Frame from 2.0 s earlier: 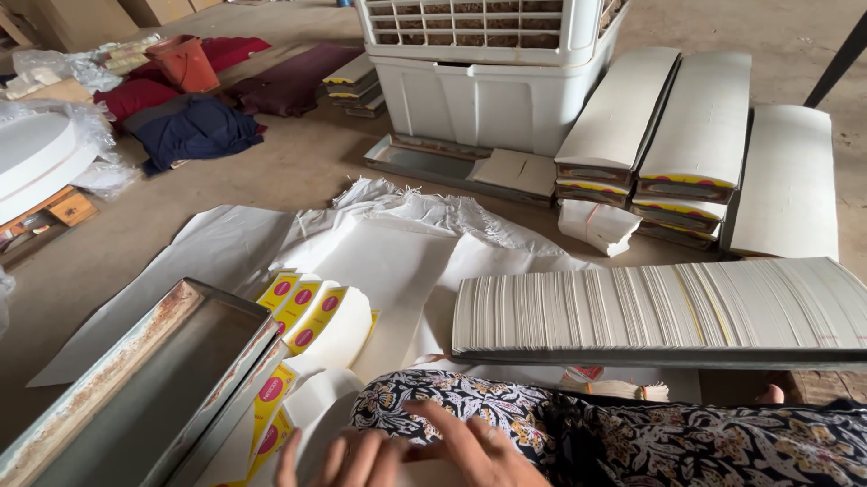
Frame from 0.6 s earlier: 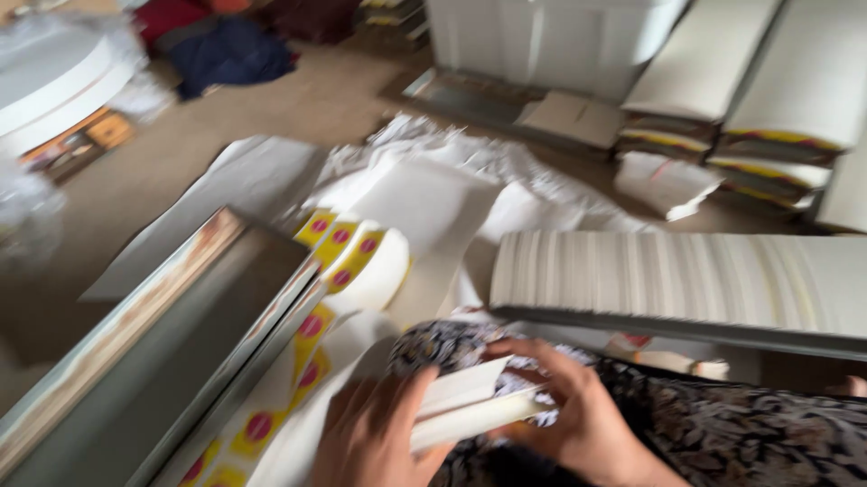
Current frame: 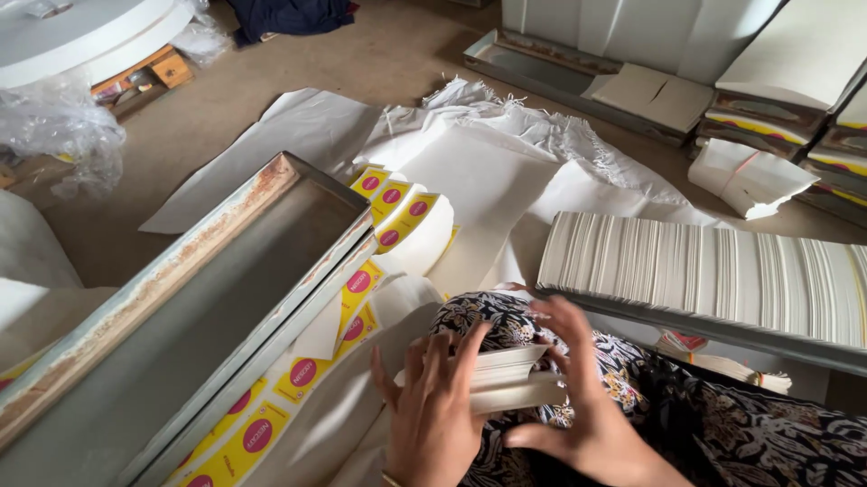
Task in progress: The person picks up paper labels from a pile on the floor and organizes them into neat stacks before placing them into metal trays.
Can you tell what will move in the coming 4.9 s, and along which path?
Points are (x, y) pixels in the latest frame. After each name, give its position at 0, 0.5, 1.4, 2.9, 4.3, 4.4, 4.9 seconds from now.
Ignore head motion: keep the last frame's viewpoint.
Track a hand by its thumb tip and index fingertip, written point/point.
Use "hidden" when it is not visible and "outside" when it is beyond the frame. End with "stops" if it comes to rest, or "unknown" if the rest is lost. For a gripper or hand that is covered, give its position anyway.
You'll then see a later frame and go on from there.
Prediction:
stack of yellow and white paper labels: (499, 380) (501, 374) (485, 372) (528, 382) (482, 377) (479, 380) (481, 390)
left hand: (470, 399)/(475, 311) (484, 411)/(463, 345) (467, 392)/(451, 341) (497, 335)/(474, 301) (482, 407)/(453, 336) (497, 419)/(451, 342) (458, 383)/(457, 348)
right hand: (518, 423)/(559, 295) (507, 433)/(554, 299) (520, 397)/(503, 323) (588, 328)/(537, 298) (497, 412)/(498, 334) (493, 414)/(497, 336) (507, 429)/(509, 352)

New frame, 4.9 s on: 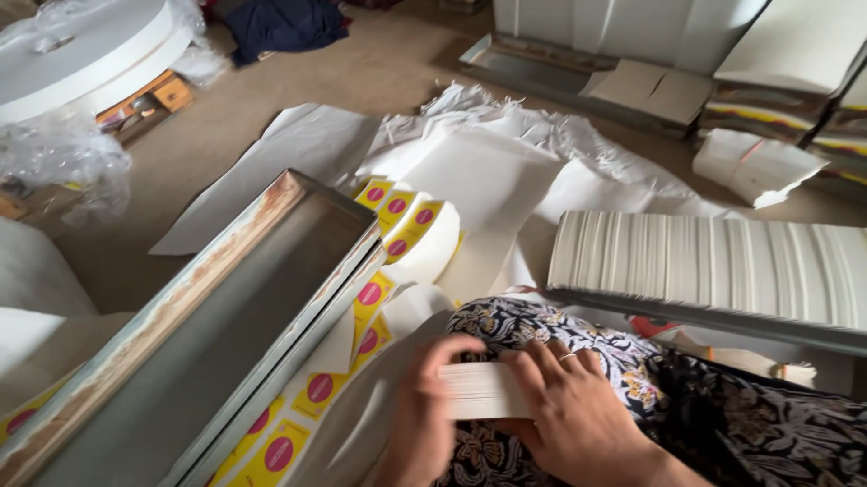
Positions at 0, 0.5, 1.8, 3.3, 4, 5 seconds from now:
stack of yellow and white paper labels: (490, 391) (505, 394) (511, 380) (492, 382) (500, 390) (496, 377)
left hand: (466, 385)/(464, 349) (403, 432)/(425, 350) (475, 345)/(468, 353) (401, 373)/(434, 338) (492, 377)/(466, 351) (466, 362)/(464, 350)
right hand: (519, 429)/(516, 351) (523, 428)/(511, 349) (506, 414)/(531, 346) (494, 415)/(514, 340) (503, 410)/(513, 350) (493, 413)/(509, 340)

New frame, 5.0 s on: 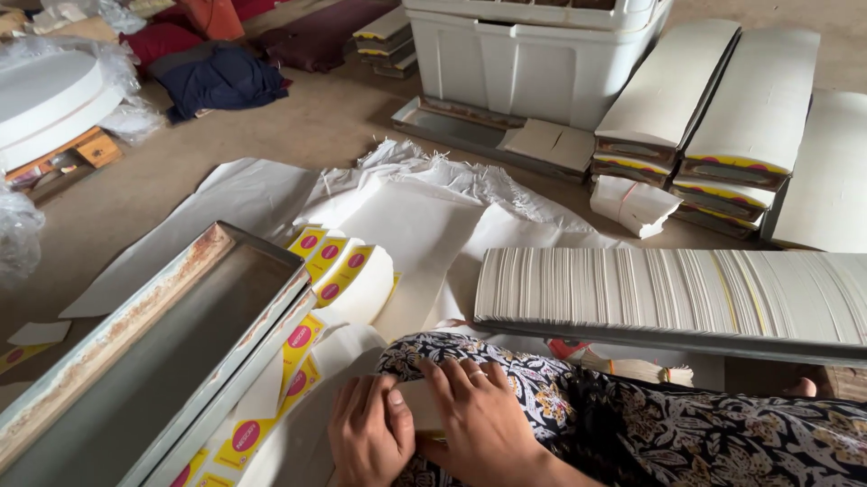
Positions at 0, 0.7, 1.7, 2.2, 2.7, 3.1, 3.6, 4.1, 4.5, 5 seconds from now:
stack of yellow and white paper labels: (425, 406) (419, 424) (570, 436) (661, 443) outside outside outside outside outside outside
left hand: (395, 393)/(394, 383) (323, 458)/(353, 383) (464, 400)/(477, 362) (614, 431)/(624, 379) outside/(427, 470) outside/(408, 485) outside/(410, 458) outside outside outside/(408, 422)
right hand: (425, 442)/(436, 369) (422, 458)/(442, 380) (500, 416)/(489, 393) (703, 477)/(673, 417) outside/(463, 457) outside/(483, 469) outside/(483, 486) outside/(483, 468) outside outside

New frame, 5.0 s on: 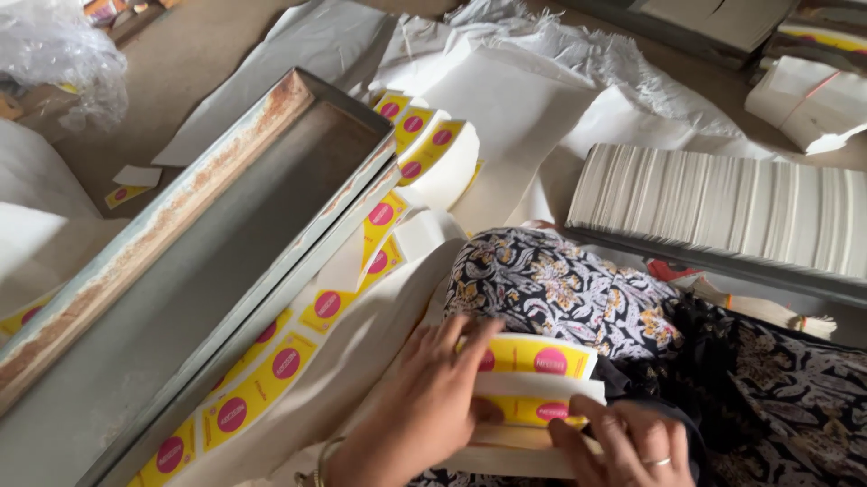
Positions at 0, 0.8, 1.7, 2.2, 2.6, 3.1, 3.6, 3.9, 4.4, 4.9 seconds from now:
stack of yellow and white paper labels: (528, 399) outside (490, 362) (484, 355) (835, 354) outside outside outside outside outside
small stack of yellow paper labels: hidden (698, 462) (682, 431) (682, 431) hidden hidden hidden hidden hidden hidden
left hand: (479, 396)/(483, 318) (634, 427)/(646, 395) (475, 373)/(462, 314) (419, 371)/(435, 314) unknown
right hand: (573, 444)/(562, 418) outside (536, 382)/(509, 333) (529, 371)/(511, 324) (543, 321)/(535, 303) outside outside outside outside outside

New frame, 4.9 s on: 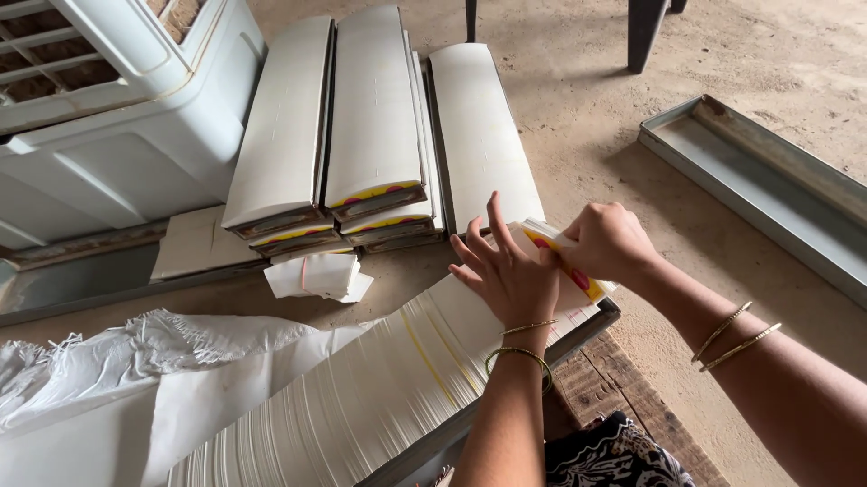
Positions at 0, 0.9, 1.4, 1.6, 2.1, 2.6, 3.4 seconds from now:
left hand: (544, 250)/(491, 196) (539, 263)/(493, 202) (547, 243)/(501, 205) (603, 285)/(547, 221) (615, 322)/(559, 240) (611, 324)/(572, 256) (581, 318)/(540, 261)
right hand: (551, 255)/(564, 244) (571, 296)/(582, 272) (544, 245)/(552, 244) (569, 238)/(568, 237) (599, 306)/(596, 283) (596, 304)/(595, 282) (598, 296)/(593, 288)

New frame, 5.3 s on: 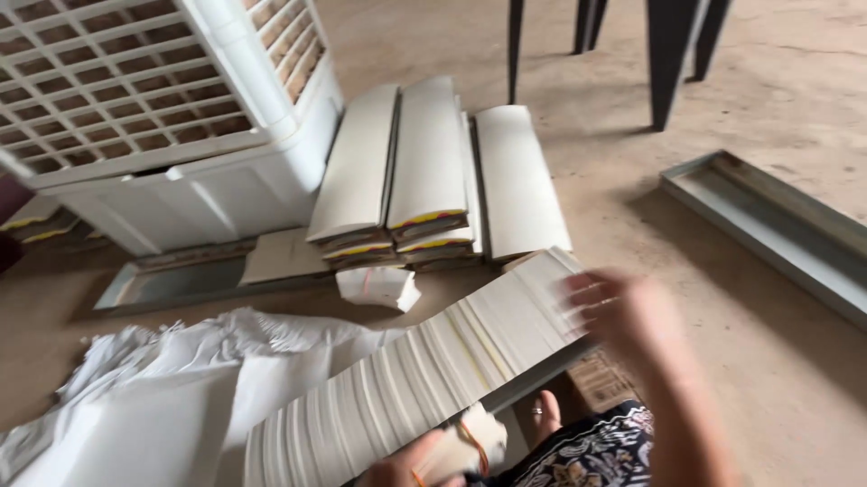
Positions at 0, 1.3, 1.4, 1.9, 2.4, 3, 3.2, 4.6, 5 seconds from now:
rubber-banded bundle of paper strips: hidden (552, 228) (541, 183) (580, 261) (613, 302) (327, 342) (293, 378) (298, 362) (298, 362)
metal tray filled with upright labels: (420, 372) (420, 372) (420, 372) (420, 372) (420, 372) (420, 372) (420, 372) (441, 443) outside
low wooden stool: (600, 379) (600, 379) (600, 379) (600, 379) (600, 379) (600, 379) (621, 372) outside hidden
right hand: (586, 309)/(576, 288) (752, 219)/(755, 213) (787, 227)/(789, 223) (778, 247)/(777, 242) (784, 246)/(780, 241) (653, 320)/(681, 292) (605, 414)/(650, 346) outside outside

